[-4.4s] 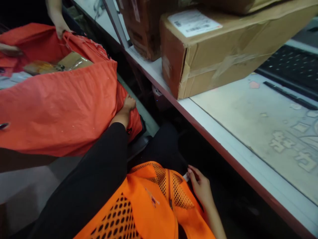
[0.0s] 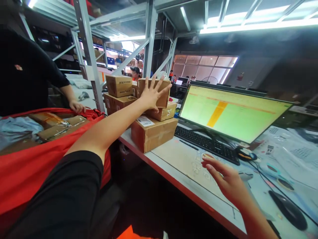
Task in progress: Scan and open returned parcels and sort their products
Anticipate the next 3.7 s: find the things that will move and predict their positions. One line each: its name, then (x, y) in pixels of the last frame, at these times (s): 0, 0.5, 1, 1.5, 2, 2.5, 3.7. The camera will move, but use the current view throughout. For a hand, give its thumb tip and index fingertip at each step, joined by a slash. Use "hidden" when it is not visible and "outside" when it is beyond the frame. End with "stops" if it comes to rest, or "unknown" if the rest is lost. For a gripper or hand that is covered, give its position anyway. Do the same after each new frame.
Sbeauty cardboard box: (154, 93) (153, 79) (193, 152) (191, 174) (190, 173) (187, 172) (187, 174)
gray barcode scanner: (245, 177) (245, 177) (245, 177) (236, 184) (227, 175) (209, 158) (211, 147)
left hand: (162, 112)/(169, 84) (163, 106)/(157, 70) (180, 181)/(159, 139) (176, 205)/(195, 218) (180, 204)/(202, 220) (180, 200)/(202, 217) (180, 204)/(201, 218)
right hand: (206, 166)/(201, 161) (237, 189)/(230, 181) (257, 194)/(262, 194) (233, 183)/(247, 188) unknown

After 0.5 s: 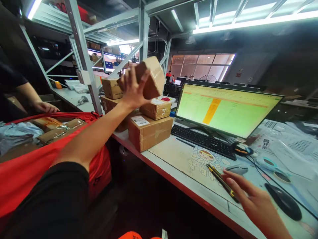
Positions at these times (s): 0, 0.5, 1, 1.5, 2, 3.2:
Sbeauty cardboard box: (145, 80) (185, 147) (186, 169) (184, 168) (182, 167) (182, 169)
gray barcode scanner: (238, 171) (238, 171) (226, 175) (212, 165) (186, 146) (185, 136)
left hand: (156, 104)/(147, 70) (171, 174)/(151, 135) (172, 199)/(188, 209) (175, 197)/(194, 210) (175, 194)/(194, 208) (175, 197)/(193, 209)
right hand: (228, 180)/(222, 174) (251, 186)/(257, 187) (229, 177)/(243, 181) unknown

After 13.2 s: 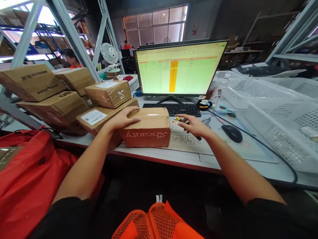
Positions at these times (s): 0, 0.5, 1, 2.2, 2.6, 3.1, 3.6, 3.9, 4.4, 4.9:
Sbeauty cardboard box: (147, 127) (146, 128) (148, 127) (160, 136) (160, 135) (159, 138) (160, 135) (160, 135) (161, 136) (158, 137)
yellow and black utility knife: (188, 125) (177, 127) (170, 160) (195, 129) (210, 136) (154, 107) (207, 108) (177, 105) (201, 107) (193, 143)
left hand: (140, 119)/(140, 110) (138, 115)/(139, 110) (143, 110)/(139, 109) (165, 140)/(163, 128) (166, 140)/(162, 130) (166, 138)/(162, 132) (167, 139)/(162, 132) (166, 138)/(162, 132) (167, 139)/(163, 132) (161, 140)/(154, 126)
right hand: (177, 123)/(175, 117) (172, 130)/(169, 119) (164, 147)/(168, 135) (188, 129)/(186, 121) (203, 137)/(203, 123) (144, 117)/(138, 116) (190, 118)/(182, 121) (167, 113)/(159, 113) (182, 120)/(180, 123) (188, 134)/(185, 134)

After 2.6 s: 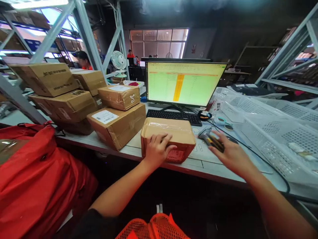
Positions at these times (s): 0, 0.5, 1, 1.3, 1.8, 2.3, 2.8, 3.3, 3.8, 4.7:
Sbeauty cardboard box: (168, 139) (168, 142) (168, 139) (169, 140) (169, 140) (167, 141) (165, 141) (166, 139) (169, 141) (160, 142)
yellow and black utility knife: (215, 143) (168, 113) (214, 118) (191, 112) (209, 117) (196, 150) stops
left hand: (174, 144)/(171, 135) (174, 142)/(171, 137) (176, 144)/(171, 137) (175, 143)/(171, 137) (175, 144)/(172, 137) (169, 144)/(163, 130) (167, 142)/(163, 132) (168, 135)/(162, 130) (164, 134)/(157, 131) (160, 128)/(154, 133)
right hand: (208, 144)/(207, 131) (154, 121)/(148, 120) (197, 126)/(189, 128) (176, 119)/(168, 119) (189, 127)/(186, 130) (191, 141)/(188, 141) (165, 128)/(164, 122) (170, 110)/(173, 114) (170, 113)/(172, 118) (177, 126)/(172, 131)

